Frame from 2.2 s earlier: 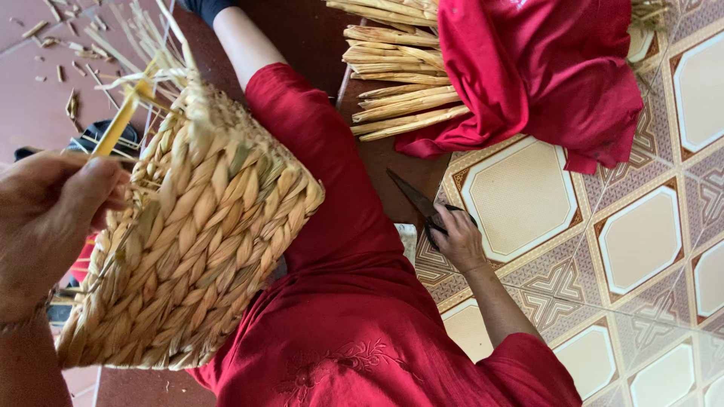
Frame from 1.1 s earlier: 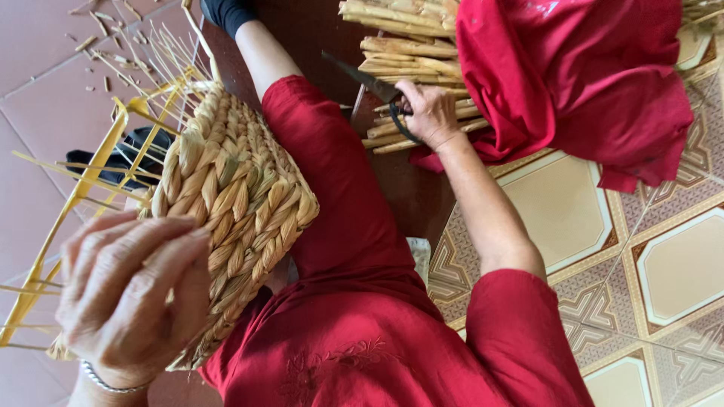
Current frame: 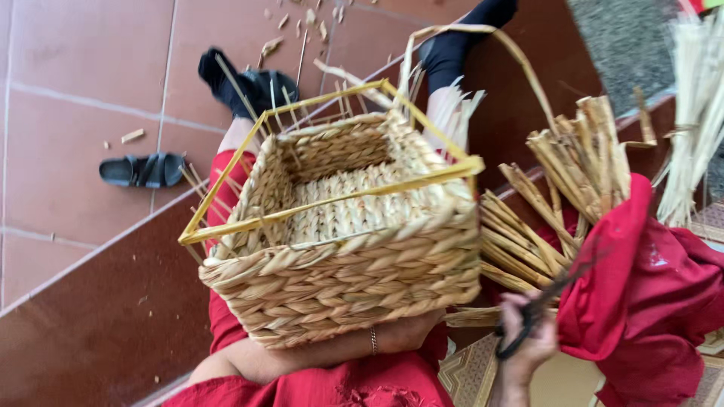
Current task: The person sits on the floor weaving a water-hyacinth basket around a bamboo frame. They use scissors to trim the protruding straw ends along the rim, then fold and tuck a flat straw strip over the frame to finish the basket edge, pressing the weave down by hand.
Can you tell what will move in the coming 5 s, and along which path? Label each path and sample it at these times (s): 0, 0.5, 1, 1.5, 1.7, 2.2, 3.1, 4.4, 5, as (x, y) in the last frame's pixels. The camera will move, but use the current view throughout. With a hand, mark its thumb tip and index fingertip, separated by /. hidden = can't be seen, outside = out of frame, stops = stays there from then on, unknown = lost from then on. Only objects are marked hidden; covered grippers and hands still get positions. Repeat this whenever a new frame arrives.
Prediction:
black scissors: (543, 300) (585, 301) (576, 300) (457, 359) (462, 335) (491, 348) (536, 374) (468, 338) (471, 329)
flat tan straw strip: (475, 315) (497, 319) (453, 309) (428, 278) (431, 287) (453, 299) hidden (437, 267) (427, 267)
left hand: (430, 323)/(444, 312) (435, 330)/(440, 324) (357, 321)/(367, 313) (329, 273)/(329, 280) (332, 293)/(333, 290) (359, 290)/(359, 283) (371, 256)/(374, 251) (337, 247)/(340, 243) (327, 249)/(333, 251)
right hand: (506, 305)/(525, 297) (557, 294)/(577, 292) (544, 298)/(559, 293) (465, 379)/(436, 341) (471, 356)/(442, 322) (509, 365)/(476, 333) (576, 379)/(523, 347) (481, 368)/(449, 321) (482, 353)/(449, 313)

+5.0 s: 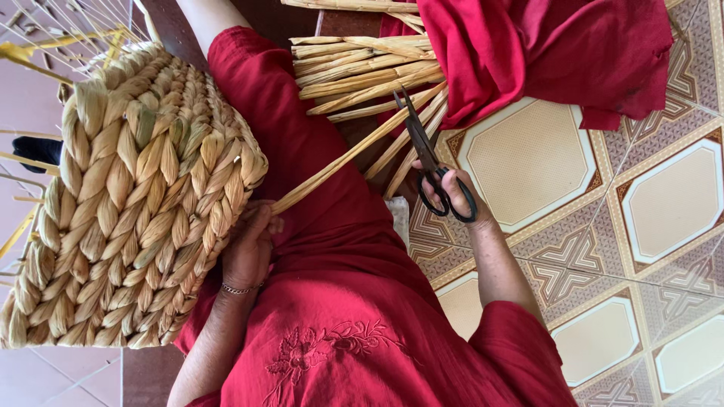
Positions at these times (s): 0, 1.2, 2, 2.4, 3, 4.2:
black scissors: (430, 164) (425, 111) stops
flat tan straw strip: (360, 147) (421, 80) (252, 72) (242, 94) (243, 158) (247, 229)
thin straw piece: hidden hidden hidden hidden (375, 166) (169, 322)
left hand: (263, 208)/(271, 204) (347, 215)/(348, 194) (291, 181)/(281, 170) (282, 186)/(267, 184) (102, 228)/(97, 238) (221, 288)/(171, 268)
right hand: (454, 175)/(417, 165) (404, 153)/(405, 136) (304, 174)/(299, 166) (287, 178)/(280, 176) (446, 95)/(420, 104) (288, 168)/(296, 160)

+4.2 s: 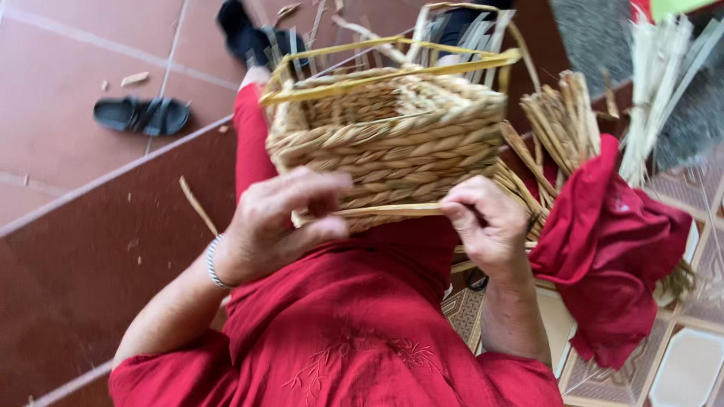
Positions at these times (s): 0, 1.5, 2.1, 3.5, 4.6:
flat tan straw strip: (394, 210) (484, 152) (457, 146) (457, 152) (342, 142)
left hand: (343, 228)/(345, 186) (393, 145)/(397, 144) (401, 151)/(405, 152) (401, 162)/(419, 152) (387, 166)/(409, 157)
right hand: (445, 203)/(452, 203) (493, 148)/(502, 129) (427, 172)/(420, 149) (464, 156)/(478, 138) (410, 144)/(415, 129)

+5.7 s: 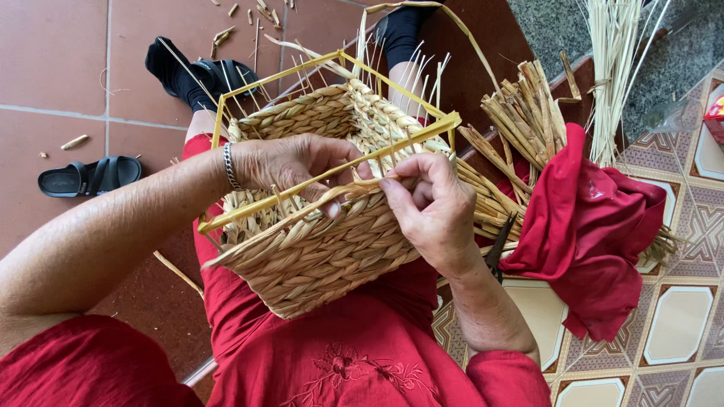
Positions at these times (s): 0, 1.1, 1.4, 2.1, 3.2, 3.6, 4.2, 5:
flat tan straw strip: (322, 201) (361, 169) (359, 154) (378, 173) (372, 182) (360, 180) (354, 157) (357, 149)
left hand: (335, 209)/(366, 186) (323, 156)/(337, 146) (316, 118)/(319, 126) (364, 188)/(370, 188) (346, 193)/(367, 193) (325, 203)/(356, 187) (310, 119)/(323, 83) (352, 149)/(364, 144)
right hand: (388, 180)/(403, 170) (404, 182)/(404, 173) (409, 179)/(408, 172) (404, 189)/(412, 176) (412, 182)/(417, 170) (400, 185)/(402, 176) (397, 189)/(405, 176) (384, 202)/(398, 169)

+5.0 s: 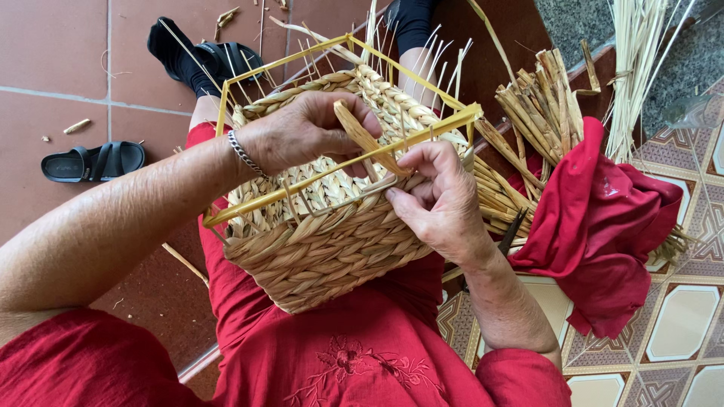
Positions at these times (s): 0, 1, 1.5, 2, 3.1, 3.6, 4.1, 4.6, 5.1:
flat tan straw strip: (368, 141) (368, 146) (370, 149) (370, 153) (371, 151) (371, 149) (377, 165) (383, 190) (378, 211)
left hand: (362, 141)/(375, 135) (369, 177)/(373, 168) (380, 180)/(385, 171) (383, 175)/(390, 171) (384, 182)/(393, 171) (383, 170)/(398, 143) (286, 132)/(307, 125) (365, 174)/(361, 167) (356, 167)/(377, 145)
right hand: (393, 196)/(409, 163) (388, 193)/(405, 166) (390, 197)/(410, 165) (388, 195)/(407, 183) (393, 194)/(407, 188) (391, 193)/(407, 183) (397, 203)/(407, 202) (398, 217)/(410, 220) (395, 267)/(405, 266)

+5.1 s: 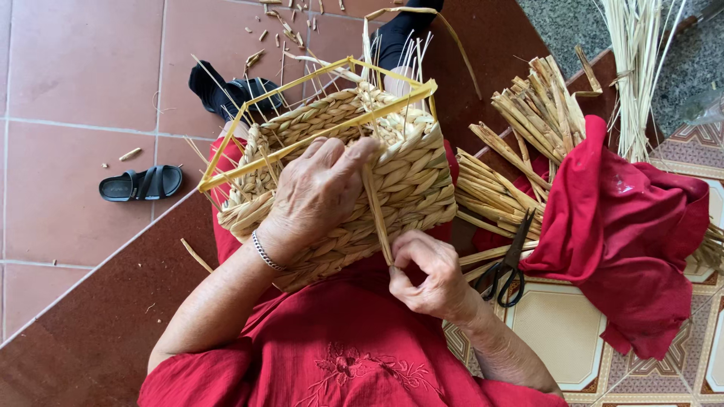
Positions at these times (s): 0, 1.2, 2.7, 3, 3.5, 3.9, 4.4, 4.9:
flat tan straw strip: (376, 209) (368, 223) (301, 102) (332, 112) (368, 143) (341, 135) (334, 145) (357, 141)
left hand: (353, 167)/(369, 144) (363, 174)/(360, 167) (253, 132)/(228, 100) (305, 148)/(309, 117) (362, 138)/(364, 149) (334, 121)/(330, 92) (313, 142)/(330, 84) (341, 121)/(351, 134)
right hand: (397, 268)/(406, 264) (366, 239)/(374, 241) (353, 198)/(360, 153) (348, 208)/(367, 157) (352, 212)/(374, 166) (359, 221)/(380, 171) (366, 221)/(370, 195) (368, 223)/(368, 200)

